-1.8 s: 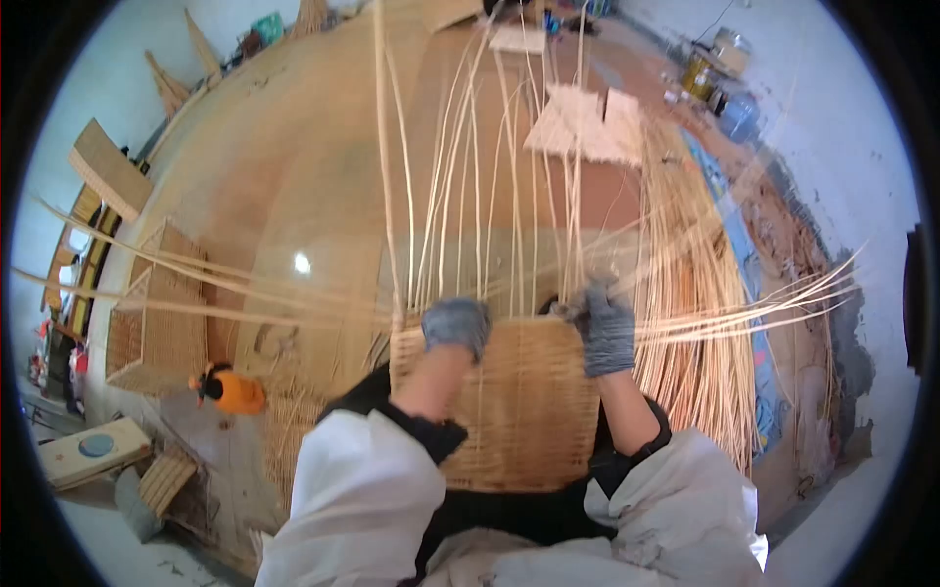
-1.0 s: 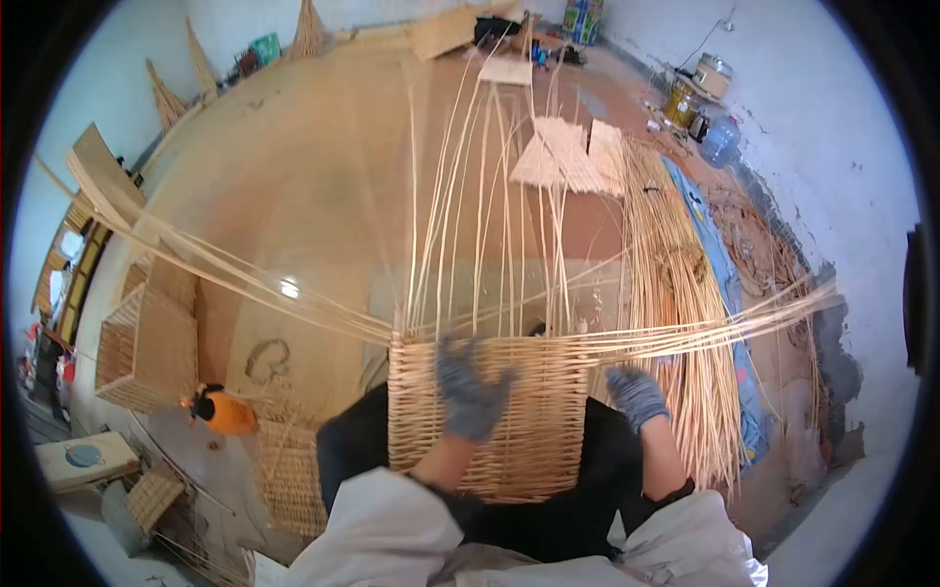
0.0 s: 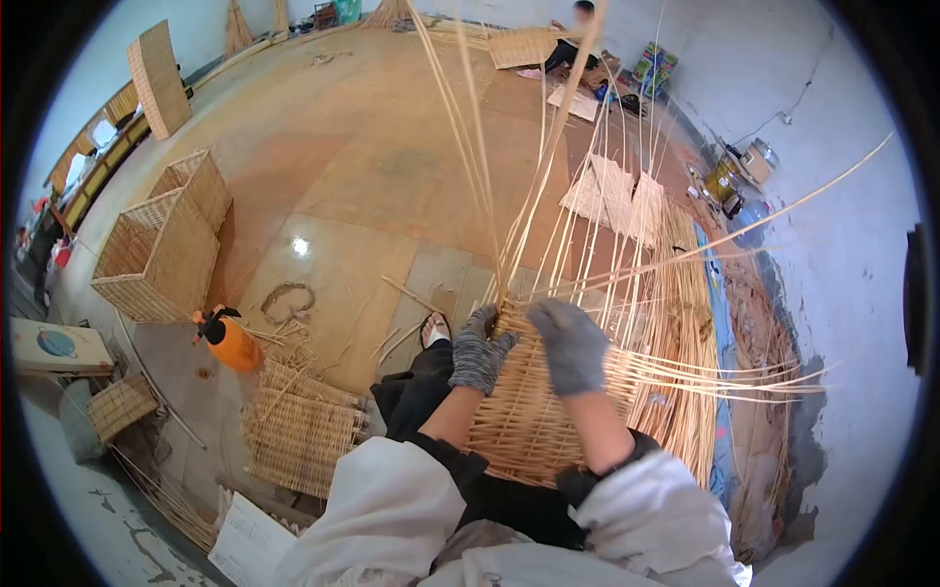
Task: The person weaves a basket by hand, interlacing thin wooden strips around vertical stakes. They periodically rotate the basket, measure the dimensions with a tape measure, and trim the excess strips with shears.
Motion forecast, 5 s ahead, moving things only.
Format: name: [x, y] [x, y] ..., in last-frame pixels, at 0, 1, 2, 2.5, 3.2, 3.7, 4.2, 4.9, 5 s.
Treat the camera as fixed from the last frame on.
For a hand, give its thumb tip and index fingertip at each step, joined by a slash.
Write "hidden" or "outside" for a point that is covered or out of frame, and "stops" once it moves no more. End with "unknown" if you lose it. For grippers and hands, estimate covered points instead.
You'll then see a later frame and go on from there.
woven wicker basket: [536, 404] [519, 394] [554, 393] [570, 394] [545, 394] [557, 379] [556, 375] [568, 391] [542, 395]
left hand: [514, 336]/[498, 311] [511, 304]/[500, 299] [579, 322]/[562, 316] [617, 328]/[591, 295] [629, 358]/[618, 351] [686, 370]/[677, 367] [668, 348]/[664, 353] [661, 328]/[659, 313] [616, 364]/[615, 347]
right hand: [534, 322]/[534, 309] [545, 230]/[548, 222] [607, 264]/[614, 250] [665, 329]/[660, 327] [672, 363]/[678, 361] [635, 337]/[627, 326] [634, 352]/[626, 346] [627, 347]/[627, 353] [622, 338]/[625, 345]

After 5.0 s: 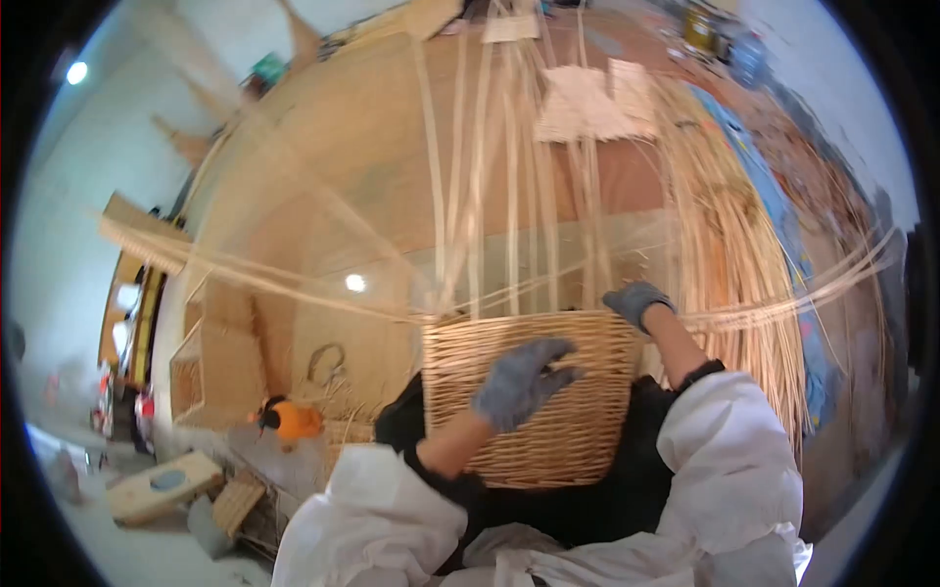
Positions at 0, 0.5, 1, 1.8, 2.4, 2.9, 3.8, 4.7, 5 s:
woven wicker basket: [529, 396] [490, 407] [497, 399] [523, 396] [522, 397] [536, 380] [543, 388] [522, 397] [517, 417]
left hand: [565, 363]/[561, 339] [447, 351]/[429, 337] [443, 350]/[428, 337] [516, 323]/[504, 317] [607, 349]/[600, 317] [615, 273]/[621, 276] [585, 279]/[572, 249] [611, 344]/[584, 316] [459, 381]/[427, 360]
right hand: [607, 295]/[622, 296] [468, 317]/[470, 312] [509, 313]/[490, 305] [580, 263]/[577, 262] [667, 305]/[669, 301] [642, 267]/[637, 254] [603, 321]/[620, 312] [679, 313]/[675, 301] [594, 348]/[608, 333]

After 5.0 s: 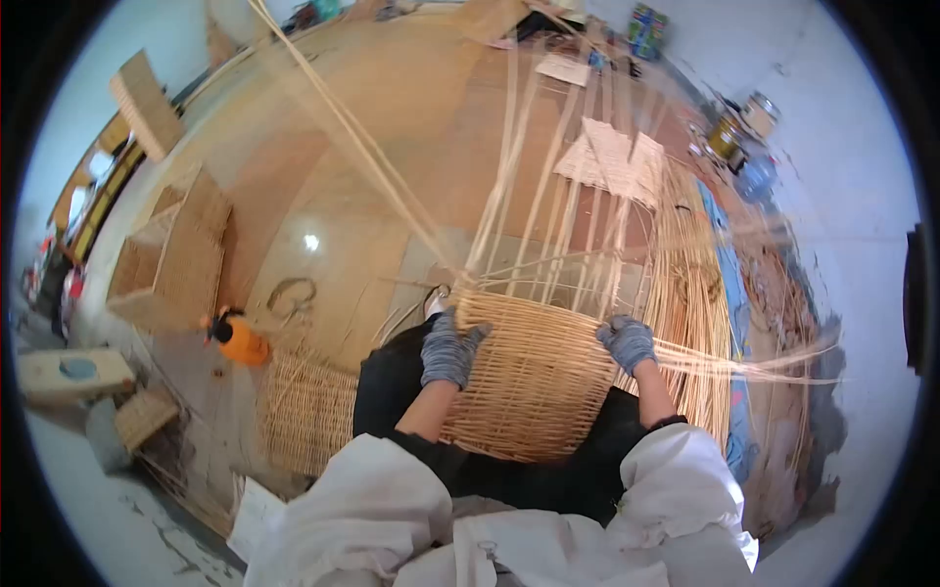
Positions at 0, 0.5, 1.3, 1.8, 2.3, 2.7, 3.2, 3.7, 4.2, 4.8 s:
woven wicker basket: [526, 374] [497, 376] [499, 378] [508, 367] [508, 364] [507, 355] [490, 360] [467, 362] [504, 365] [510, 360]
left hand: [493, 326]/[460, 302] [495, 310]/[479, 280] [486, 306]/[469, 285] [502, 284]/[481, 276] [565, 335]/[554, 303] [606, 348]/[601, 318] [470, 287]/[468, 267] [470, 299]/[483, 280] [452, 282]/[470, 265] [542, 321]/[525, 289]
right hand: [601, 333]/[610, 327] [486, 279]/[508, 283] [556, 305]/[548, 305] [540, 215]/[550, 203] [588, 292]/[587, 285] [644, 328]/[642, 336] [492, 289]/[490, 277] [469, 253]/[473, 253] [564, 298]/[564, 301] [597, 313]/[589, 316]

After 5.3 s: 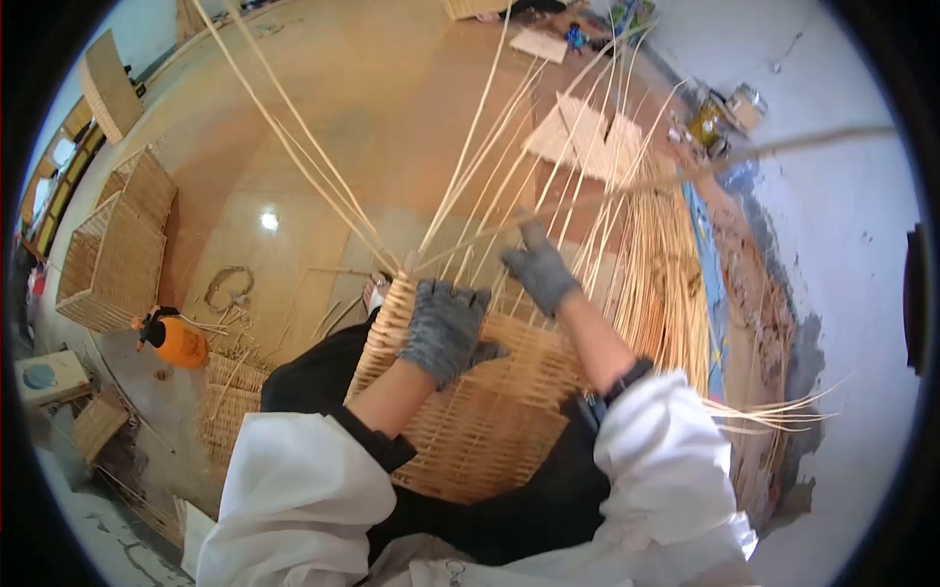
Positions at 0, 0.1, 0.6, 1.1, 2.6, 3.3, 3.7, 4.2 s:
woven wicker basket: [470, 384] [461, 393] [474, 386] [471, 383] [434, 392] [461, 386] [452, 382] [459, 372]
left hand: [502, 344]/[478, 295] [502, 343]/[476, 296] [526, 299]/[524, 272] [574, 365]/[558, 309] [411, 297]/[395, 271] [423, 270]/[402, 252] [529, 349]/[515, 303] [581, 378]/[581, 339]
right hand: [502, 259]/[517, 226] [497, 243]/[514, 209] [610, 332]/[602, 325] [625, 291]/[629, 279] [493, 287]/[487, 288] [550, 303]/[548, 301] [560, 252]/[571, 241] [628, 346]/[629, 342]

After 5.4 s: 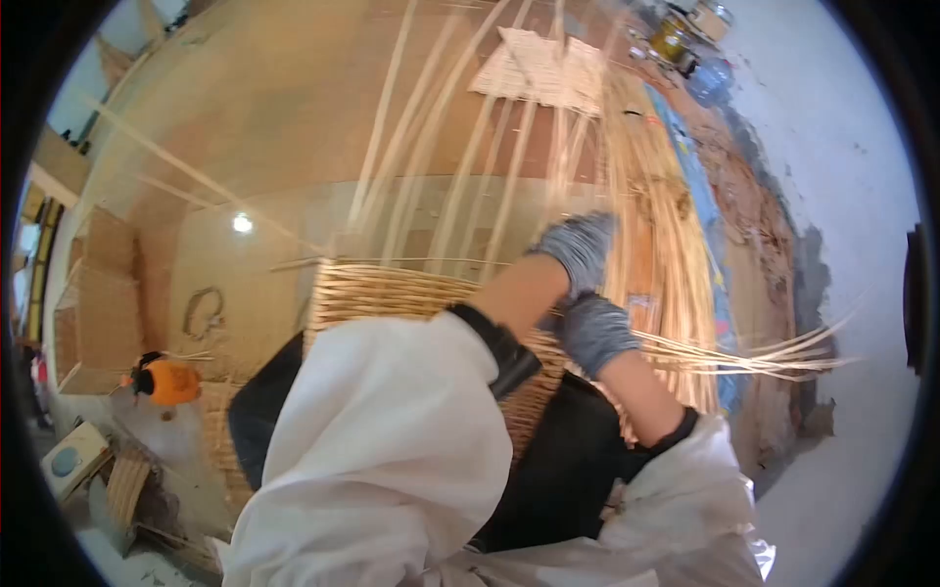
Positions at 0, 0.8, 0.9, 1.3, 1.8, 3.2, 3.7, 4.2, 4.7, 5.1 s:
woven wicker basket: [433, 345] [390, 378] [396, 380] [407, 387] [416, 384] [416, 382] [394, 400] [370, 418] [397, 395] [392, 398]
left hand: [595, 269]/[599, 233] [340, 292]/[320, 267] [340, 292]/[320, 267] [373, 302]/[383, 276] [441, 308]/[422, 263] [517, 356]/[502, 312] [342, 317]/[312, 284] [350, 290]/[333, 272] [346, 289]/[344, 273] [327, 287]/[311, 279]
right hand: [558, 321]/[565, 304] [384, 231]/[396, 218] [379, 207]/[374, 202] [460, 289]/[430, 270] [457, 173]/[468, 138] [581, 333]/[571, 312] [387, 369]/[381, 343] [235, 298]/[272, 281] [458, 273]/[458, 274] [484, 237]/[479, 236]

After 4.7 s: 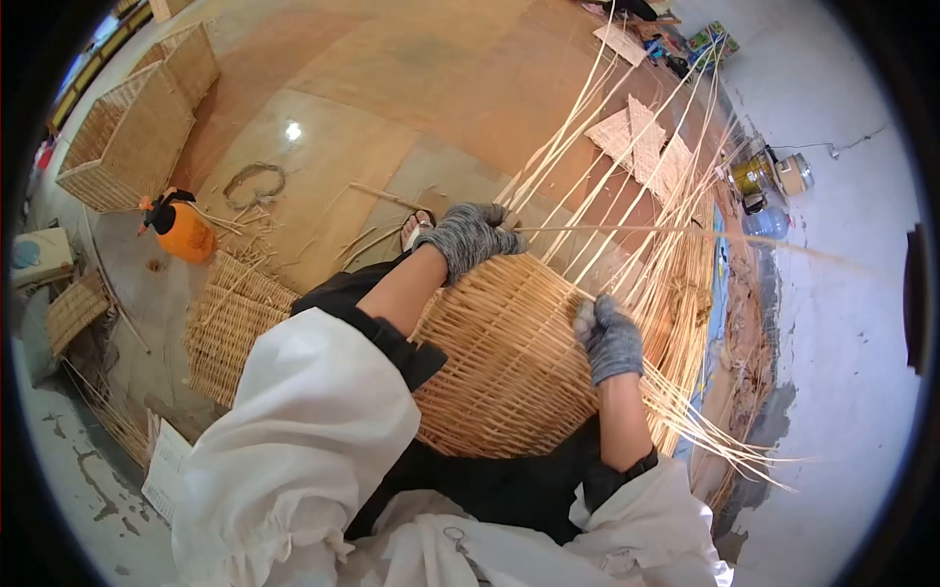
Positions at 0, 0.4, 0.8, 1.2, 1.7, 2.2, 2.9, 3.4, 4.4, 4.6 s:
woven wicker basket: [502, 352] [525, 351] [520, 350] [522, 344] [509, 348] [485, 329] [534, 347] [517, 352] [517, 342] [507, 342]
left hand: [520, 244]/[511, 230] [519, 234]/[506, 220] [599, 341]/[593, 290] [628, 361]/[634, 323] [493, 252]/[478, 223] [501, 261]/[490, 212] [547, 272]/[541, 225] [591, 312]/[591, 276] [526, 271]/[504, 212] [529, 271]/[507, 213]
right hand: [605, 280]/[597, 281] [630, 266]/[621, 263] [636, 258]/[651, 234] [663, 351]/[675, 334] [572, 260]/[576, 230] [448, 201]/[455, 196] [629, 288]/[623, 284] [657, 295]/[654, 285] [609, 266]/[618, 233] [530, 181]/[529, 175]

